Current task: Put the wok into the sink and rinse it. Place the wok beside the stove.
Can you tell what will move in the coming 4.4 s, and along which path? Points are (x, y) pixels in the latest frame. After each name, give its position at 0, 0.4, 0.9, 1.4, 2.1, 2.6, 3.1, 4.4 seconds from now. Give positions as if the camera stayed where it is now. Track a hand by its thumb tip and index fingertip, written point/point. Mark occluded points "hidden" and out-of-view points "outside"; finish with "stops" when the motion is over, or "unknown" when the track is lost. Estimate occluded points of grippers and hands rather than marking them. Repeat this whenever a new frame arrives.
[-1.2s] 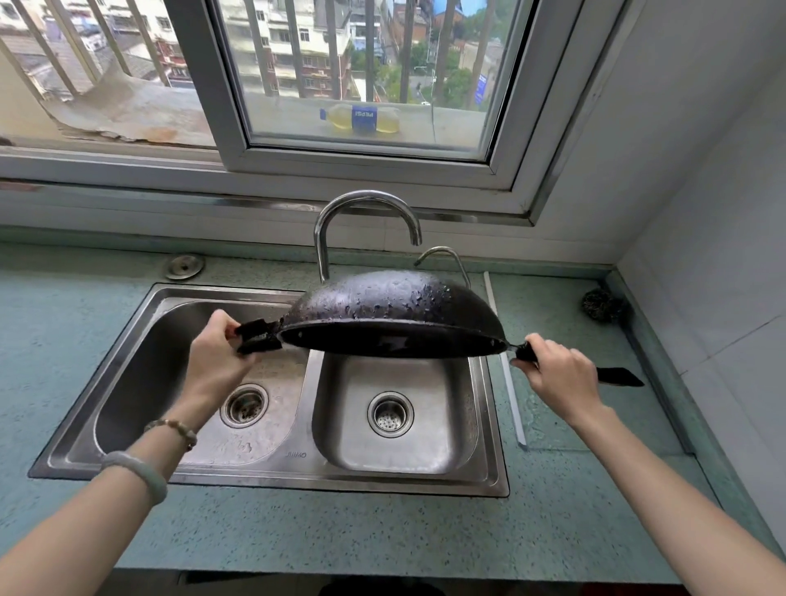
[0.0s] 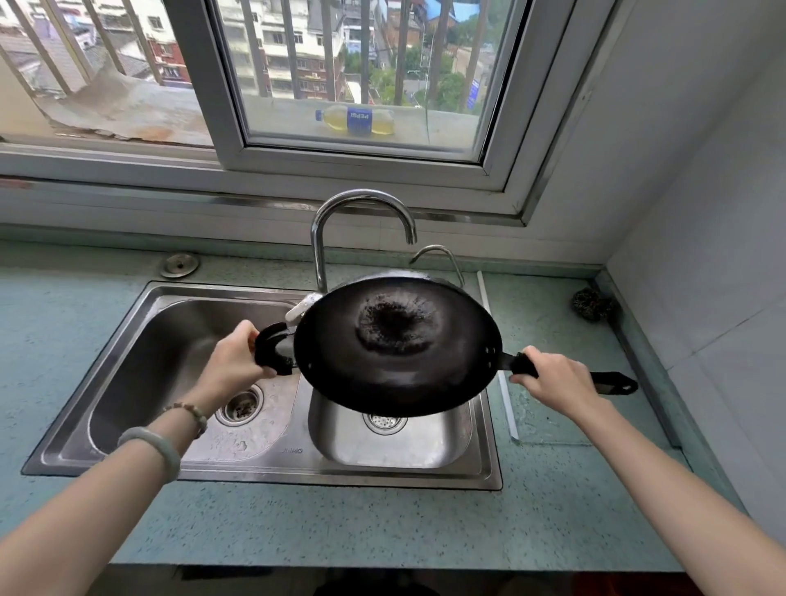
black wok with long handle: (397, 344) (385, 328) (317, 389) (177, 554) outside hidden hidden hidden
left hand: (275, 379)/(259, 351) (244, 345)/(249, 313) (125, 421)/(119, 413) outside unknown
right hand: (509, 372)/(523, 360) (523, 342)/(519, 327) (449, 346)/(450, 330) (326, 401)/(316, 383) outside outside outside outside

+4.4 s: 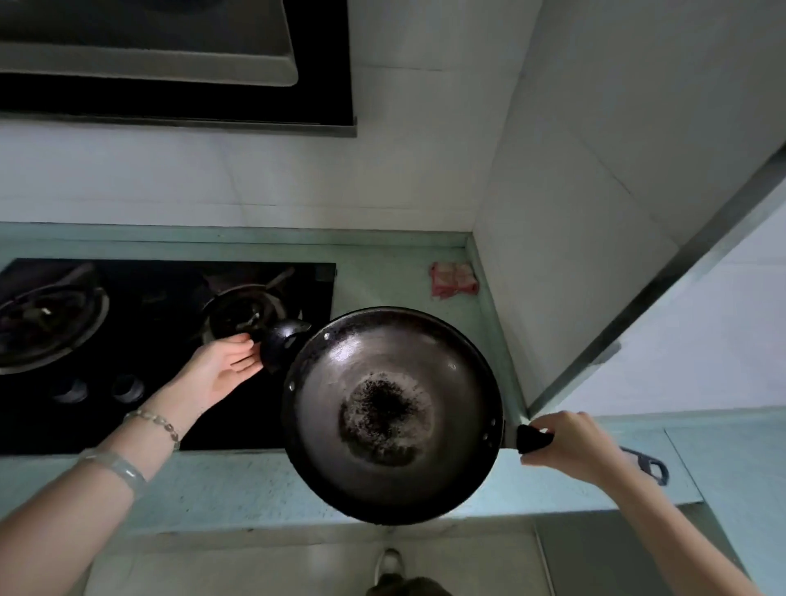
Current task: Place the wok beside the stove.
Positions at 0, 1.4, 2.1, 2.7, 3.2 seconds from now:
black wok with long handle: (393, 415) (394, 321) (405, 320) (414, 326) (404, 319)
left hand: (249, 349)/(256, 338) (336, 244)/(336, 259) (454, 391)/(471, 408) (410, 404)/(441, 420) (372, 384)/(403, 416)
right hand: (522, 460)/(523, 439) (466, 396)/(479, 396) (517, 415)/(525, 420) (487, 462)/(480, 458) (435, 460)/(422, 454)

